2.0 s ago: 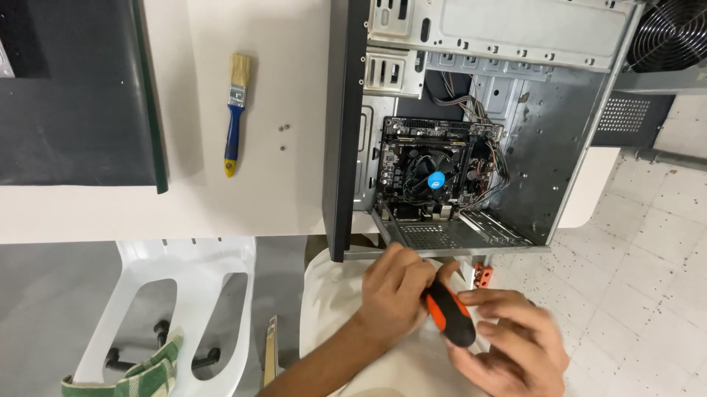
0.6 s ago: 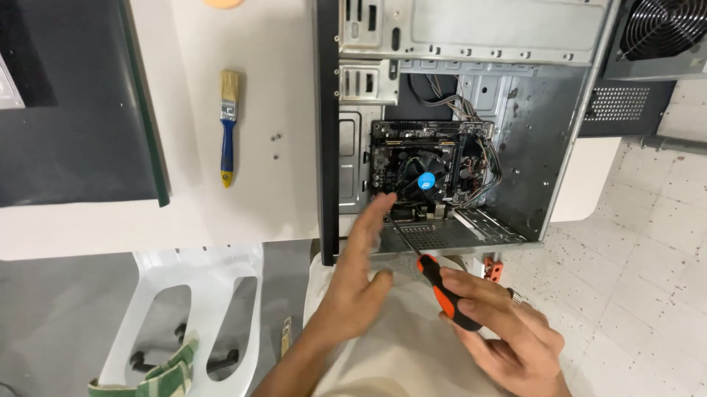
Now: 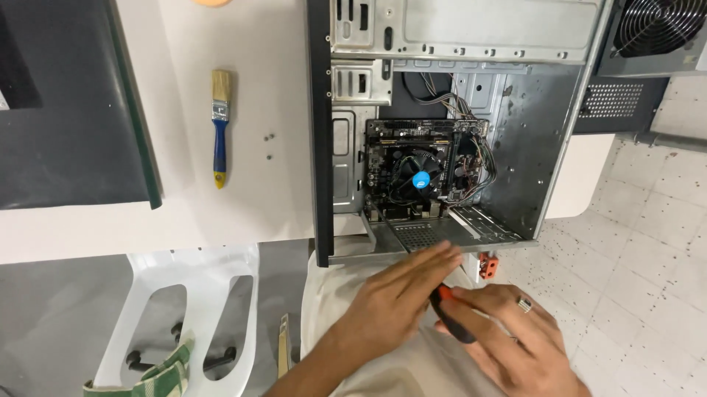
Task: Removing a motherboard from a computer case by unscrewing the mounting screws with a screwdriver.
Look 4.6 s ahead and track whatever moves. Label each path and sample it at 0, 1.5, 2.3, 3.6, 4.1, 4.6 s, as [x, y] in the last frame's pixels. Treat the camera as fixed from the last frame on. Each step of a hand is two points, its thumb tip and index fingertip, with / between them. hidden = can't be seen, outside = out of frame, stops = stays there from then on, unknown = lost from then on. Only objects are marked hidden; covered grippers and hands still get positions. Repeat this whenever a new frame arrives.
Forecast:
orange and black screwdriver: [440, 293] [433, 266] [450, 246] [459, 236] [455, 241] [461, 236]
left hand: [437, 287]/[457, 263] [366, 146]/[356, 155] [363, 145]/[356, 163] [372, 155]/[365, 171] [374, 152]/[373, 176] [375, 150]/[364, 167]
right hand: [444, 331]/[451, 302] [460, 315]/[447, 307] [452, 295]/[461, 286] [483, 302]/[474, 296] [457, 293]/[480, 293] [480, 302]/[481, 296]

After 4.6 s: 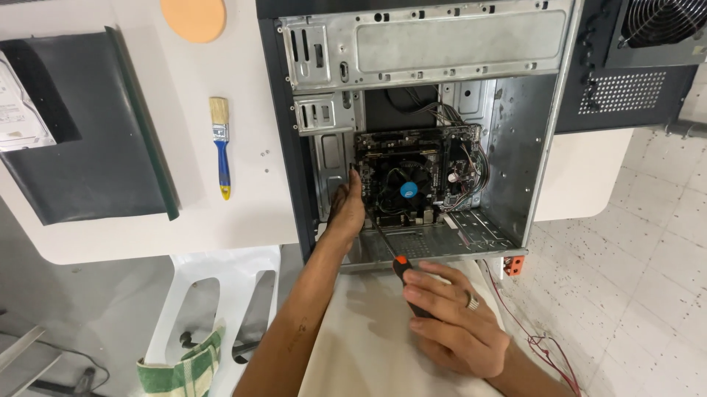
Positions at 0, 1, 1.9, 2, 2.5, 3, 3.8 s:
orange and black screwdriver: [402, 264] [405, 257] [413, 245] [408, 252] [405, 263] stops
right hand: [414, 327]/[414, 322] [419, 305]/[430, 300] [441, 285]/[445, 292] [423, 298]/[439, 304] [399, 318]/[410, 303] [398, 317]/[416, 315] [422, 320]/[430, 305]

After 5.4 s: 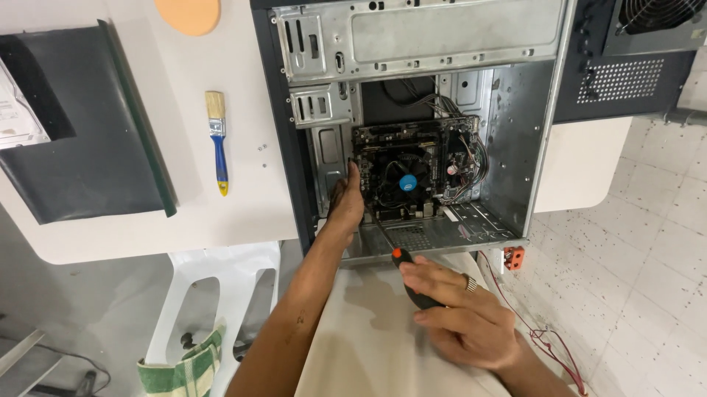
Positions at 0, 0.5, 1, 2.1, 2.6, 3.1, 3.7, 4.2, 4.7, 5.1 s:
orange and black screwdriver: [399, 256] [400, 257] [396, 259] [398, 273] [396, 292] [395, 291] [395, 282] [403, 271] [383, 308] [392, 298]
left hand: [351, 161]/[346, 176] [352, 160]/[354, 176] [351, 162]/[348, 176] [401, 260]/[396, 250] [395, 286]/[405, 265] [399, 292]/[406, 266] [389, 289]/[399, 281] [349, 211]/[339, 182] [377, 191]/[361, 191] [376, 192]/[367, 192]
right hand: [426, 309]/[418, 314] [411, 307]/[432, 299] [403, 311]/[410, 304] [371, 328]/[409, 319] [412, 318]/[414, 320] [395, 330]/[395, 325] [396, 326]/[396, 324] [425, 318]/[420, 309] [388, 313]/[371, 305] [382, 312]/[377, 296]

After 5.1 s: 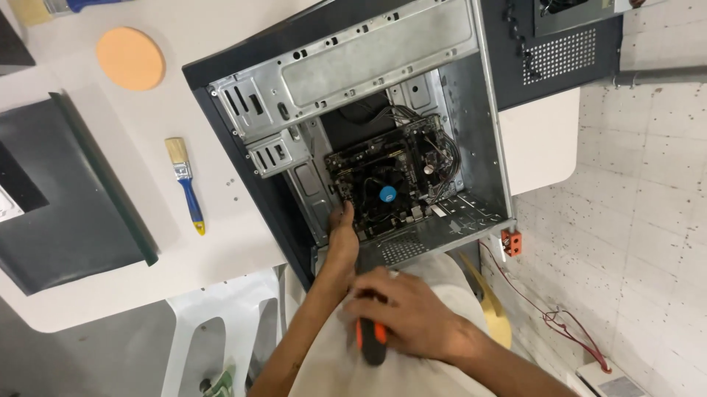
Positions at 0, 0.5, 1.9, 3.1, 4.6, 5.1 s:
orange and black screwdriver: [366, 303] [387, 272] [424, 252] [332, 272] [244, 259] [263, 223]
left hand: [346, 202]/[341, 204] [347, 198]/[344, 204] [335, 197]/[333, 207] [396, 305]/[387, 297] [245, 278]/[234, 264] [261, 234]/[246, 219]
right hand: [359, 319]/[350, 304] [389, 321]/[410, 300] [467, 282]/[466, 268] [417, 257]/[480, 240] [426, 269]/[426, 254] [442, 293]/[438, 280]

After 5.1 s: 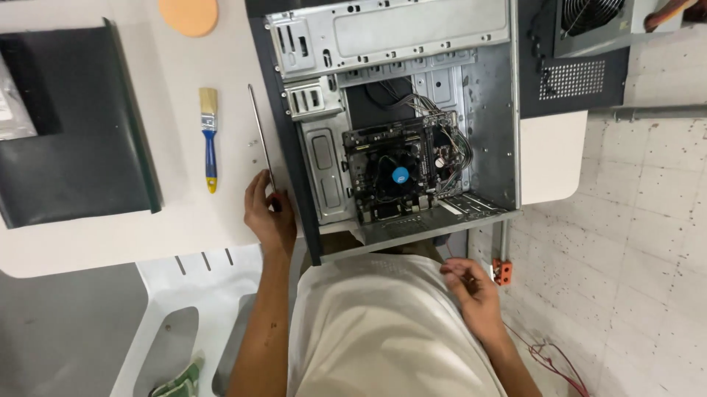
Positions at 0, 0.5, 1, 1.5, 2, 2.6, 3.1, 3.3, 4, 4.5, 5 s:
left hand: [276, 192]/[266, 172] [284, 183]/[280, 172] [245, 212]/[248, 203] [369, 152]/[346, 160] [375, 158]/[352, 170] [365, 165]/[351, 170] [354, 192]/[350, 180] [354, 189]/[349, 176] [353, 127]/[332, 142] [436, 108]/[446, 106] [431, 106]/[437, 106]
right hand: [450, 277]/[447, 265] [471, 185]/[473, 176] [440, 200]/[465, 187] [441, 170]/[469, 148] [445, 159]/[462, 149] [446, 158]/[456, 148] [445, 159]/[449, 150] [444, 161]/[446, 154] [441, 180]/[451, 180] [452, 176]/[456, 163] [459, 118]/[463, 96]

